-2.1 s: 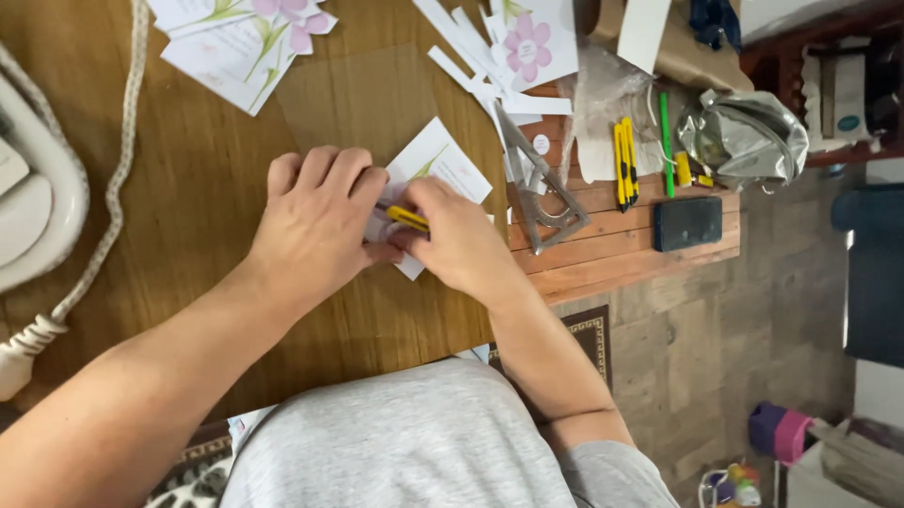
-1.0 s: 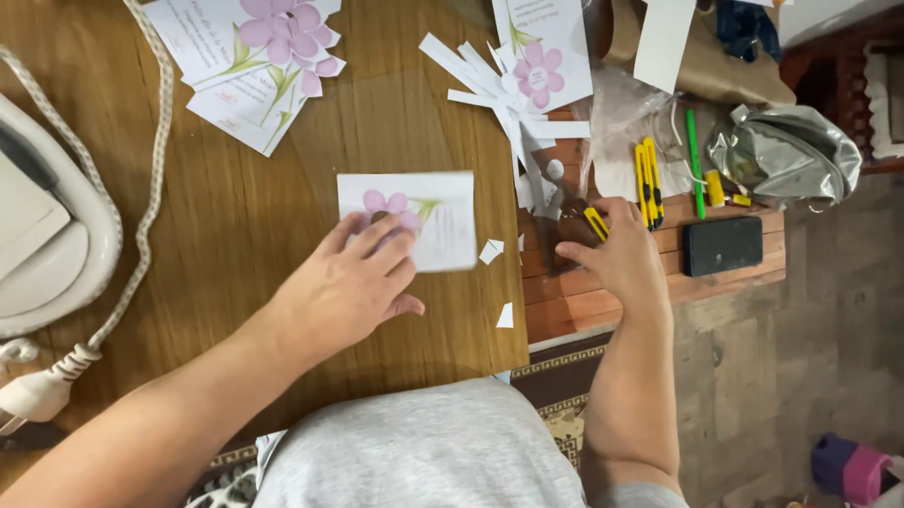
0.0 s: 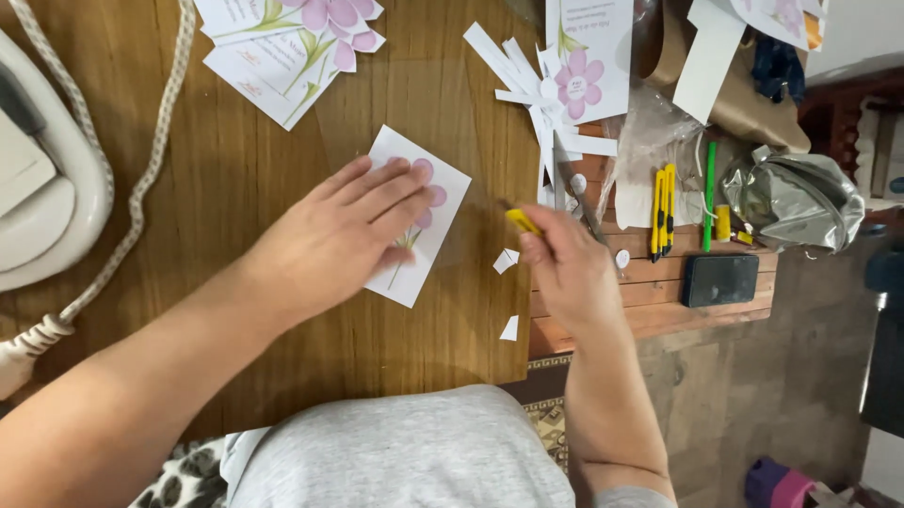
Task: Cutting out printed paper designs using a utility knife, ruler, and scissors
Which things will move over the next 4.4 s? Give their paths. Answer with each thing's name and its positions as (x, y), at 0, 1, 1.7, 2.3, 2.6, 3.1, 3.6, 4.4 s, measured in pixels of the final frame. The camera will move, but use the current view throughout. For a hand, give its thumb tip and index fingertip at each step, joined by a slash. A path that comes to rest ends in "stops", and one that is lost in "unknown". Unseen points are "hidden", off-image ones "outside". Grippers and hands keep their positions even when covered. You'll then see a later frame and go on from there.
white card with pink flower and round hole: (403, 216) (372, 205) (375, 205) stops
yellow utility knife: (524, 222) (428, 222) (427, 225) (441, 227) (445, 227) (453, 227) (431, 216) (426, 215)
left hand: (409, 256)/(437, 192) (361, 236)/(400, 199) (359, 232)/(396, 202) (359, 234)/(396, 208) (357, 232)/(400, 211) (403, 243)/(392, 203) (404, 259)/(395, 193) (404, 256)/(392, 196)
right hand: (529, 238)/(523, 211) (470, 237)/(434, 218) (473, 237)/(429, 219) (485, 229)/(445, 228) (509, 227)/(470, 226) (464, 247)/(454, 216) (464, 248)/(437, 214) (457, 247)/(435, 214)

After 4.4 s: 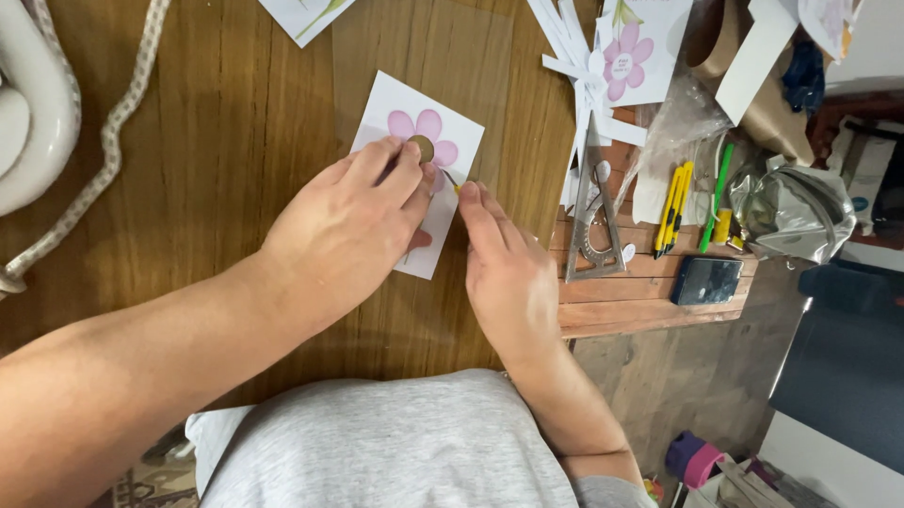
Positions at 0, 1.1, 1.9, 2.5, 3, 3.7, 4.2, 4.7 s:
yellow utility knife: (458, 188) (463, 226) (506, 216) (452, 223) (445, 221) (443, 222) (471, 228) (508, 228)
left hand: (430, 232)/(428, 162) (421, 246)/(429, 171) (400, 221)/(420, 182) (396, 236)/(424, 192) (394, 238)/(421, 191) (392, 237)/(417, 190) (391, 237)/(426, 193) (423, 234)/(446, 176)
right hand: (486, 227)/(469, 188) (467, 238)/(467, 173) (522, 226)/(513, 207) (493, 235)/(460, 219) (480, 230)/(451, 216) (488, 233)/(450, 219) (534, 243)/(479, 224) (517, 253)/(517, 212)

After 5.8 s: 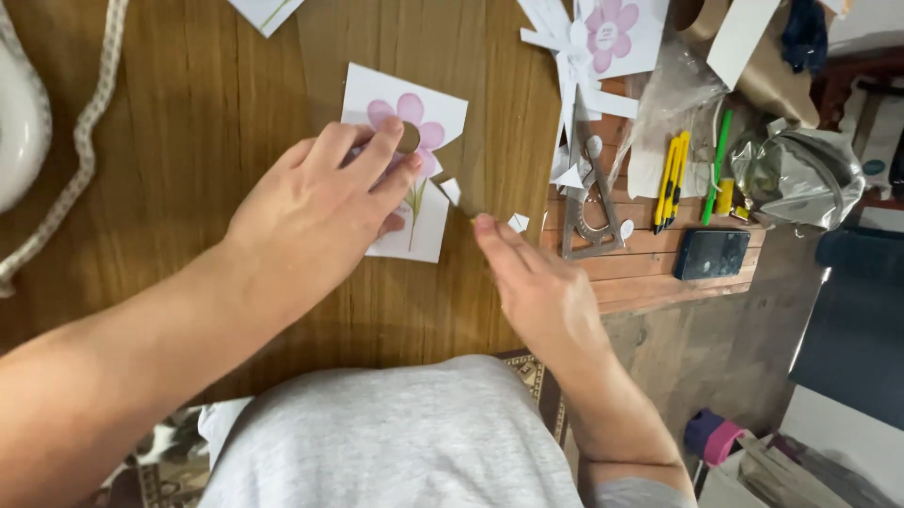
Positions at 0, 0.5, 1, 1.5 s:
white card with pink flower and round hole: (395, 162) (387, 167) (344, 150) (341, 134)
yellow utility knife: (473, 219) (531, 204) (475, 196) (457, 200)
small white paper offcut: (451, 189) (553, 168) hidden hidden
left hand: (397, 215)/(414, 156) (396, 211)/(408, 170) (337, 187)/(406, 191) (373, 177)/(387, 138)
right hand: (502, 255)/(482, 225) (536, 224)/(541, 185) (491, 213)/(482, 185) (477, 218)/(464, 193)

